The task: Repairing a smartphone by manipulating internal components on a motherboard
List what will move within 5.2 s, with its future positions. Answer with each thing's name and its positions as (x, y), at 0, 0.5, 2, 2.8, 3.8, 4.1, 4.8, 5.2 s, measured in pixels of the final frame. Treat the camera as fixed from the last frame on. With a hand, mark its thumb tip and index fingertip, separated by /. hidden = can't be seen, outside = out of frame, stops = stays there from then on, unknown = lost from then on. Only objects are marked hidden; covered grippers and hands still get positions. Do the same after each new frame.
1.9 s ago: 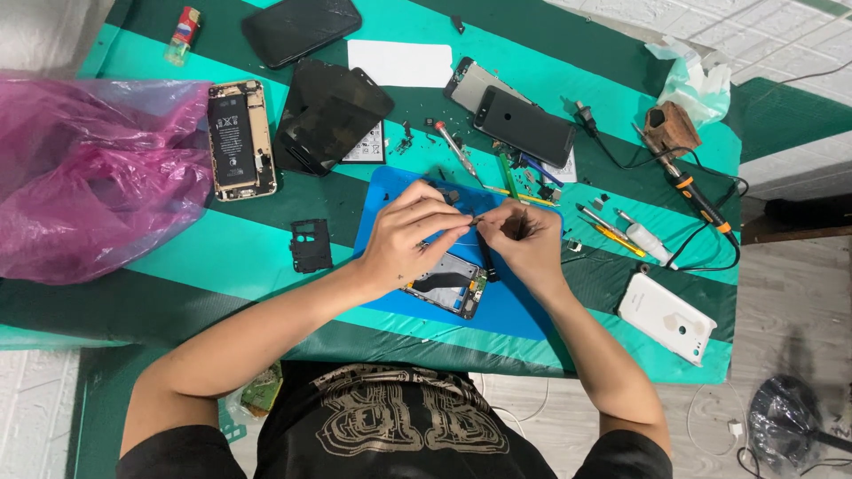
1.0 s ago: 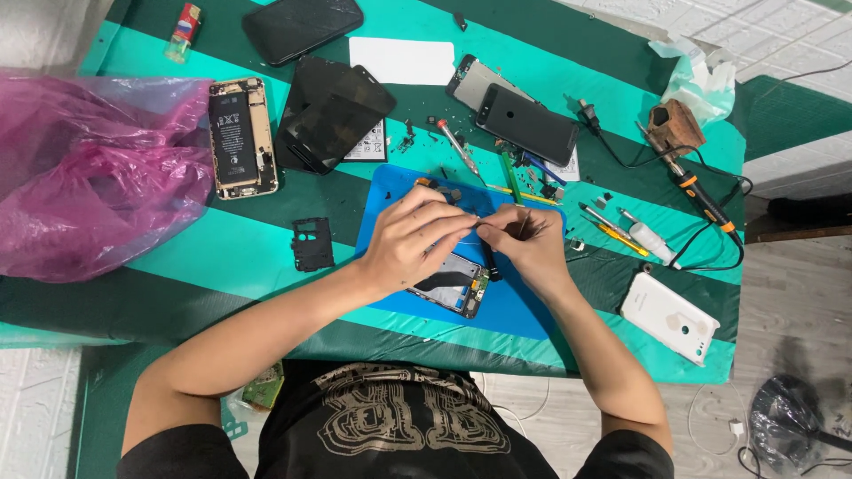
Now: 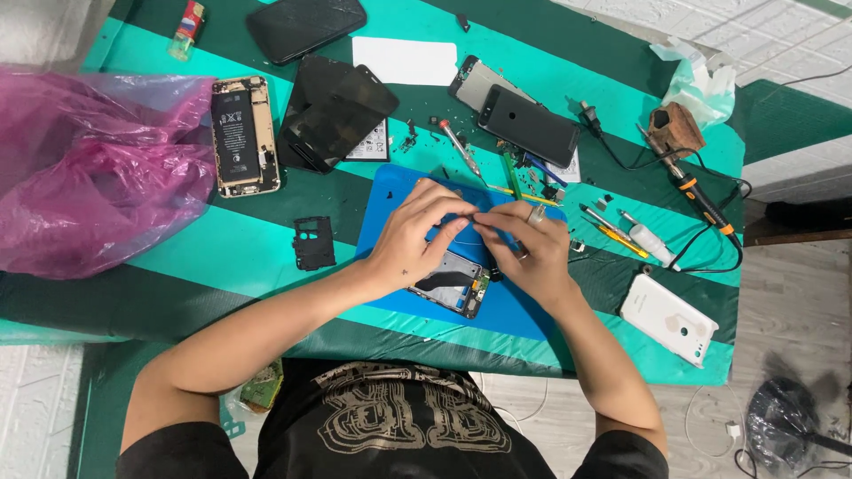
left hand: (464, 216)/(476, 214) (467, 221)/(474, 218) (470, 228)/(475, 234) (469, 224)/(481, 218) (469, 223)/(475, 224) stops
right hand: (482, 219)/(472, 217) (478, 224)/(479, 216) (475, 235)/(477, 223) stops

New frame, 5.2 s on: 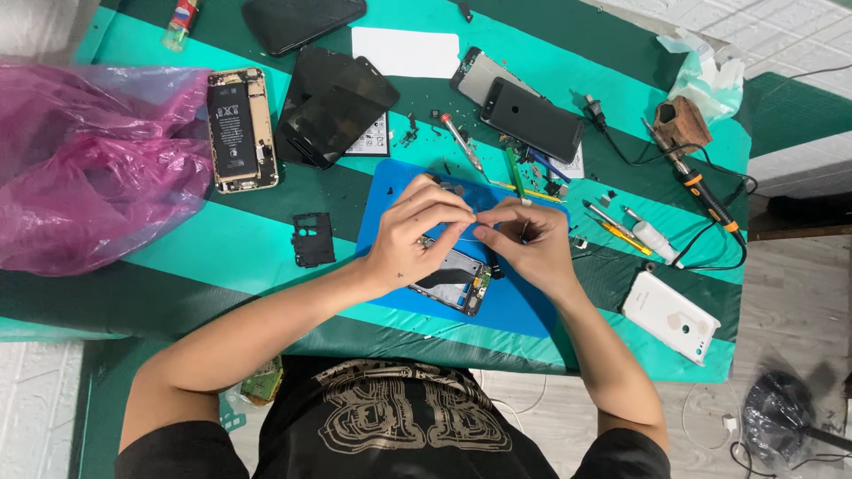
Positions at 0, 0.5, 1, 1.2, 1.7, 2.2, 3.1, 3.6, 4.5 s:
small black phone component: (475, 220) (477, 218) (482, 216) (477, 208) (463, 189) (461, 201) (458, 206) stops
metal tweezers: hidden hidden hidden hidden (521, 220) (521, 229) (523, 212) (513, 191) (509, 193)
left hand: (466, 217)/(476, 226) (468, 218)/(481, 214) (460, 214)/(476, 188) (465, 216)/(480, 213) (451, 196)/(466, 181) (457, 204)/(473, 190) (455, 208)/(470, 193) stops
right hand: (477, 228)/(477, 216) (479, 226)/(480, 219) (488, 212)/(490, 212) (479, 217)/(481, 221) (513, 231)/(513, 208) (521, 235)/(518, 212) (520, 220)/(524, 203) (514, 191)/(511, 189) (507, 193)/(503, 188)

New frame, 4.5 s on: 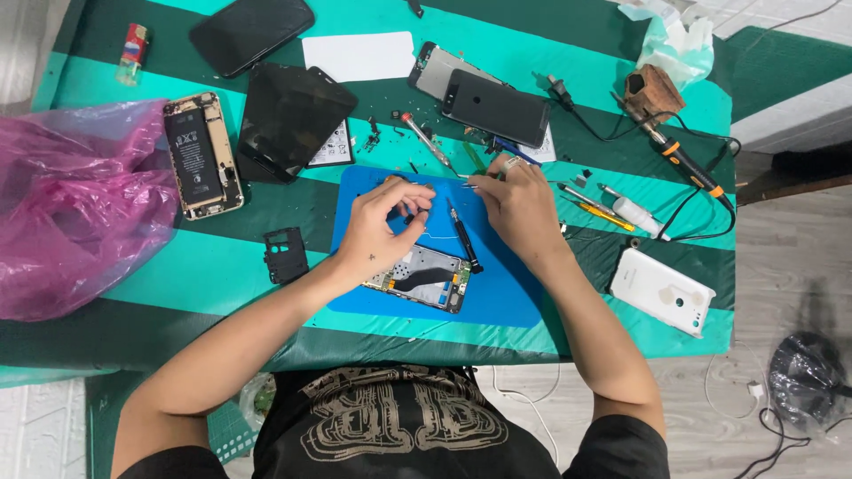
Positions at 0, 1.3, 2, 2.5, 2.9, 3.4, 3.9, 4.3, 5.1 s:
metal tweezers: (479, 188) (475, 190) (447, 208) (442, 217) (456, 201) (453, 200) (450, 206) (449, 210) (476, 212)
left hand: (422, 213)/(433, 197) (424, 222)/(438, 210) (426, 215)/(430, 205) (426, 216)/(426, 222) (427, 209)/(426, 215) (430, 208)/(432, 205) (430, 212)/(437, 208) (432, 215)/(435, 202) (433, 219)/(432, 196)
right hand: (477, 188)/(473, 183) (474, 187)/(469, 186) (448, 204)/(442, 209) (443, 212)/(436, 213) (457, 199)/(455, 200) (457, 197)/(453, 200) (458, 203)/(451, 207) (459, 207)/(450, 207) (467, 211)/(451, 213)

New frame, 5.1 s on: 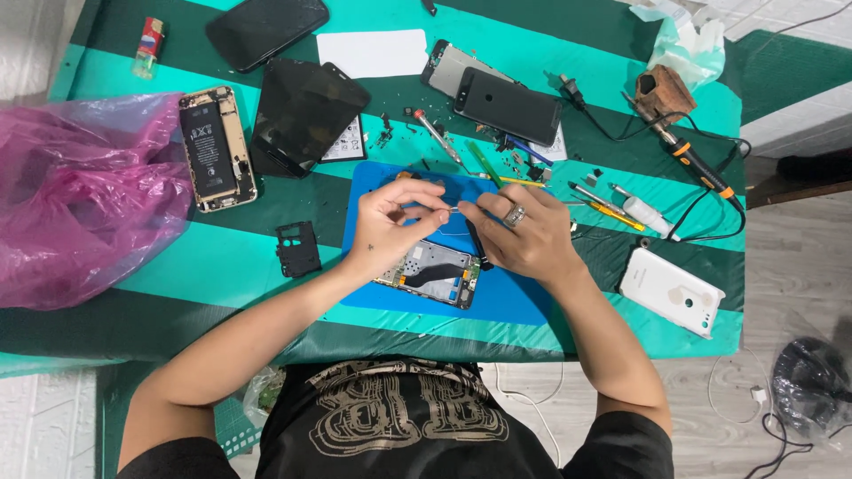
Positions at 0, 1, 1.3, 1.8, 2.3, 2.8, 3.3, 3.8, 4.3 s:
right hand: (481, 207)/(465, 208) (472, 210)/(462, 213) (468, 207)/(461, 211) (471, 208)/(459, 211) (475, 209)/(457, 209) (471, 206)/(460, 209) (474, 197)/(472, 205) (460, 203)/(461, 214) (467, 200)/(466, 208)

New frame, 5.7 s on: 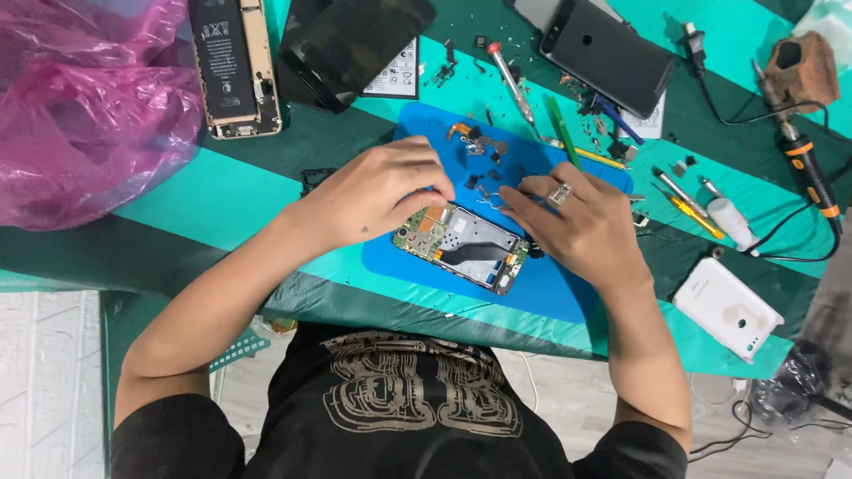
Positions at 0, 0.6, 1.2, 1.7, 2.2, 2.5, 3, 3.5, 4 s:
black precision screwdriver: (534, 247) (534, 247) (534, 247) (534, 247) (534, 247) (545, 230) (573, 240) (557, 255) (548, 250)
metal tweezers: (535, 198) (528, 204) (525, 203) (590, 160) (566, 198) hidden hidden hidden hidden
left hand: (444, 197)/(438, 206) (448, 220)/(439, 229) (453, 206)/(457, 211) (452, 185)/(463, 190) (458, 174)/(470, 179) (452, 166)/(466, 165) (457, 178)/(473, 170) (458, 188)/(476, 184) (459, 192)/(477, 197)
right hand: (512, 193)/(507, 194) (497, 212)/(495, 210) (497, 208)/(494, 207) (571, 162)/(579, 146) (557, 195)/(570, 184) (556, 207)/(530, 218) (551, 210)/(546, 212) (522, 225)/(525, 225) (517, 221)/(517, 219)

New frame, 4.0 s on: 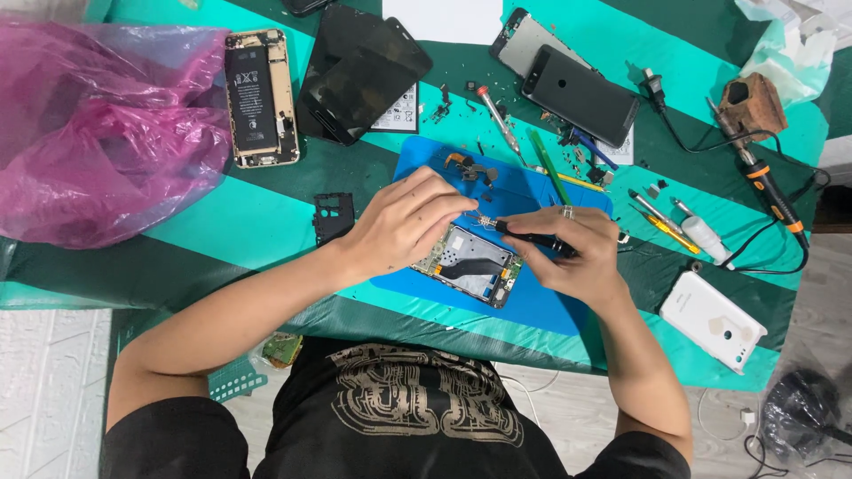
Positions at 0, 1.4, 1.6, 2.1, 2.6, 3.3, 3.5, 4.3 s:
black precision screwdriver: (528, 236) (601, 199) (616, 195) (597, 187) (641, 170) (659, 175) (658, 176) (535, 220)
left hand: (455, 206)/(471, 210) (455, 199)/(464, 215) (453, 195)/(464, 208) (447, 187)/(460, 198) (508, 180)/(515, 188) (519, 174)/(527, 181) (513, 174)/(531, 171) (462, 200)/(482, 196)
right hand: (507, 231)/(506, 228) (554, 182)/(560, 172) (568, 174)/(577, 166) (556, 177)/(560, 166) (592, 157)/(599, 146) (595, 158)/(603, 146) (590, 163)/(598, 150) (509, 214)/(511, 208)

